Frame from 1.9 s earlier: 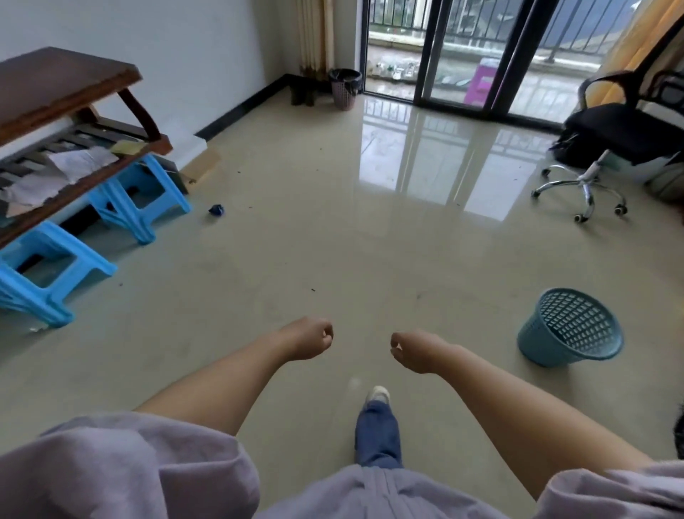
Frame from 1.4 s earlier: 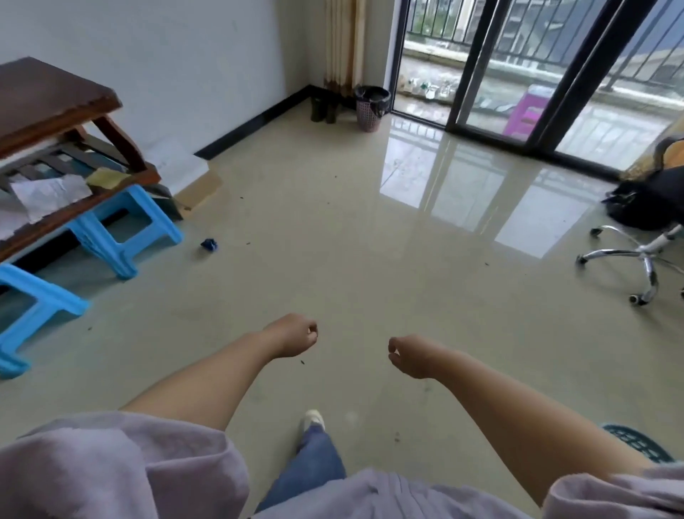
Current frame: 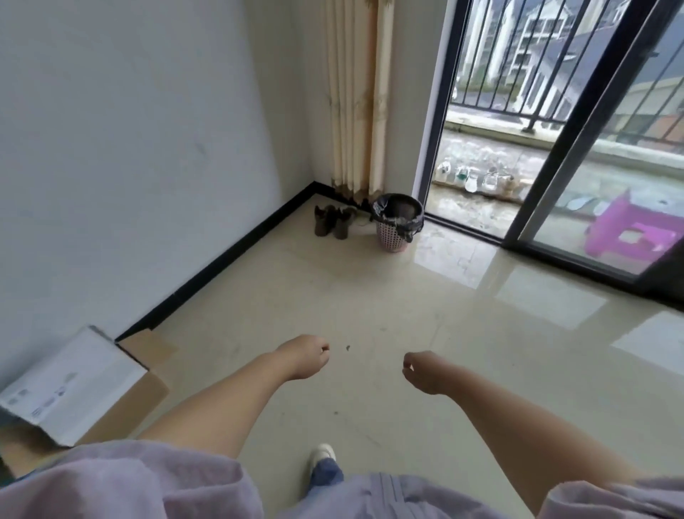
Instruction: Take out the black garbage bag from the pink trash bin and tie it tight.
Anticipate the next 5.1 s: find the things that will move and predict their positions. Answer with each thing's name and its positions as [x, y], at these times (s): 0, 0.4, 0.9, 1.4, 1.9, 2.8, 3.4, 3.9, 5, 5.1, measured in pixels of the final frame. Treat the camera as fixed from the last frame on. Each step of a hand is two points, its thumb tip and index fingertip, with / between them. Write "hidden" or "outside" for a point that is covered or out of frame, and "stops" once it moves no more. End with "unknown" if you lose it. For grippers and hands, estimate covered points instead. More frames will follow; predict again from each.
left hand: [324, 350]/[324, 358] [346, 232]/[345, 241] [379, 181]/[380, 190] [380, 184]/[381, 191] [373, 216]/[380, 223] [368, 206]/[368, 206] [381, 202]/[380, 200] [386, 205]/[388, 209] [392, 212]/[393, 215] [395, 213]/[396, 215]
right hand: [405, 366]/[411, 366] [399, 253]/[402, 259] [421, 192]/[423, 200] [403, 194]/[403, 201] [409, 228]/[404, 235] [418, 221]/[416, 220] [423, 206]/[422, 201] [401, 213]/[396, 210] [401, 218]/[400, 211] [398, 218]/[404, 205]

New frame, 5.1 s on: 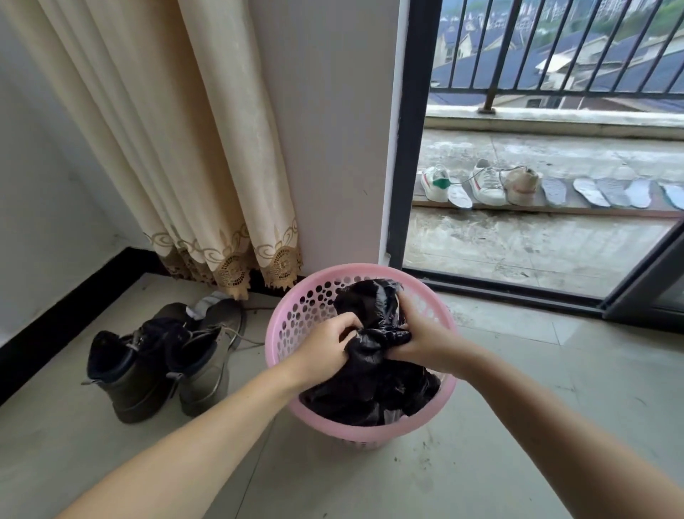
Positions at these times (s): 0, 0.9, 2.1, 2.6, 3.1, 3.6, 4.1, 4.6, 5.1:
black garbage bag: [370, 362] [414, 230] [485, 420] [475, 383] [468, 380] [474, 394] [460, 389] [459, 396] [463, 408]
pink perforated trash bin: [361, 362] [306, 313] [319, 307] stops
left hand: [361, 333]/[366, 342] [265, 340]/[262, 334] [465, 370]/[462, 327] [374, 290]/[401, 276] [393, 247]/[393, 252] [456, 298]/[469, 310] [413, 250]/[426, 251] [391, 262]/[403, 266] [479, 288]/[496, 275]
right hand: [378, 354]/[382, 290] [459, 204]/[454, 209] [468, 354]/[452, 341] [526, 296]/[535, 293] [506, 294]/[498, 240] [487, 293]/[484, 255] [489, 260]/[483, 233] [477, 283]/[478, 294] [451, 282]/[432, 307]

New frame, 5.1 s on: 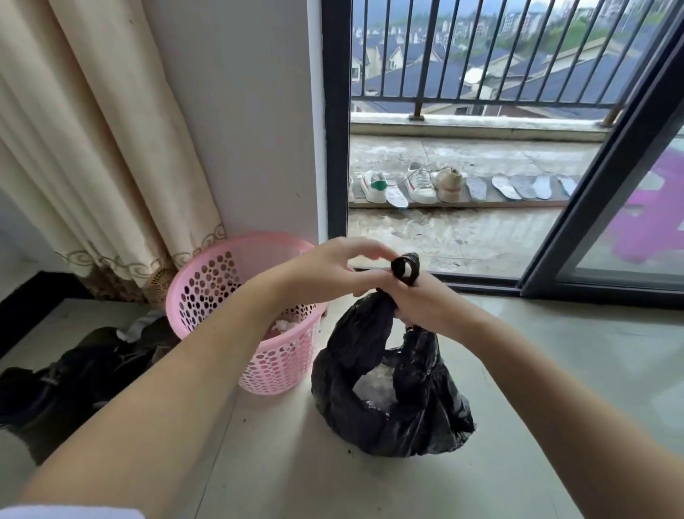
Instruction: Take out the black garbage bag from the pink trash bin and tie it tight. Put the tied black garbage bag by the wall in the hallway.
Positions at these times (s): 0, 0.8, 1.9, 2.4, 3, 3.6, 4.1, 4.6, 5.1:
black garbage bag: [391, 385] [392, 393] [391, 403] [386, 413] [387, 404] [382, 398] [375, 413] [399, 342] hidden
left hand: [393, 274]/[407, 262] [398, 327]/[405, 321] [349, 375]/[335, 376] [271, 403]/[255, 408] [391, 327]/[398, 306] [400, 334]/[404, 338] [385, 348]/[368, 363] [421, 293]/[394, 303] unknown
right hand: [371, 272]/[357, 296] [404, 278]/[388, 304] [469, 349]/[465, 365] [508, 389]/[515, 416] [400, 307]/[387, 328] [397, 324]/[409, 338] [405, 353]/[411, 361] [457, 299]/[475, 309] unknown

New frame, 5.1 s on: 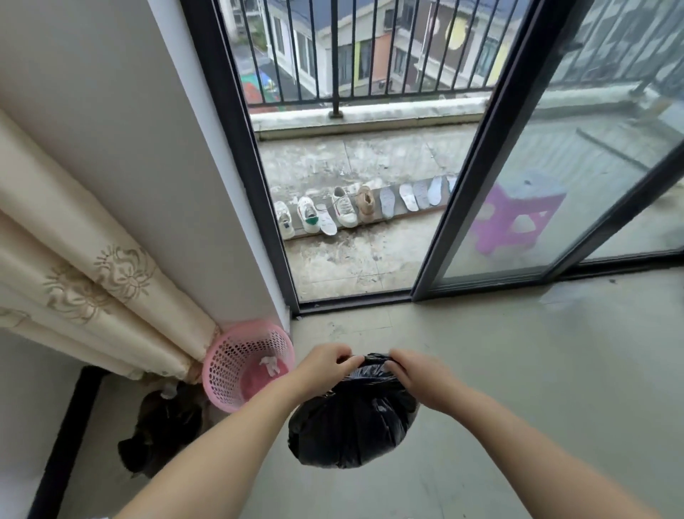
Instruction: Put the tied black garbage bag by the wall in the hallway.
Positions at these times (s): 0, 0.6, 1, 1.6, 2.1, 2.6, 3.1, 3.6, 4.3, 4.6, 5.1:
black garbage bag: [353, 417] outside outside hidden hidden hidden hidden hidden hidden hidden hidden
left hand: [363, 355]/[345, 370] [555, 481]/[515, 479] outside unknown
right hand: [385, 359]/[391, 367] outside/[570, 510] unknown

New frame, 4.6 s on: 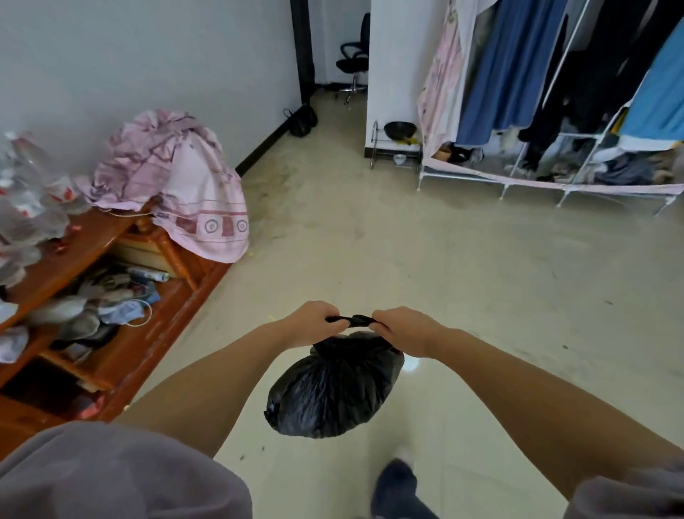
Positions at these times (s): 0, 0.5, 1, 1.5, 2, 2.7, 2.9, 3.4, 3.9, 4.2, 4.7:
black garbage bag: [336, 385] [363, 226] [336, 156] [341, 117] [322, 94] [319, 70] [315, 67] [296, 59] [295, 64] [292, 77] [283, 107]
left hand: [346, 320]/[328, 331] [358, 197]/[348, 200] [340, 136]/[333, 138] [339, 102]/[333, 102] [322, 80]/[318, 81] [316, 59]/[312, 58] [311, 57]/[308, 57] [295, 52]/[293, 56] [288, 62]/[287, 67] [284, 78]/[283, 82] [263, 92]/[263, 93]
right hand: [370, 321]/[383, 329] [374, 193]/[382, 198] [351, 133]/[356, 139] [347, 97]/[350, 102] [328, 77]/[331, 81] [320, 57]/[323, 61] [315, 55]/[318, 60] [300, 49]/[302, 53] [292, 57]/[294, 55] [287, 74]/[290, 73] [280, 105]/[283, 108]

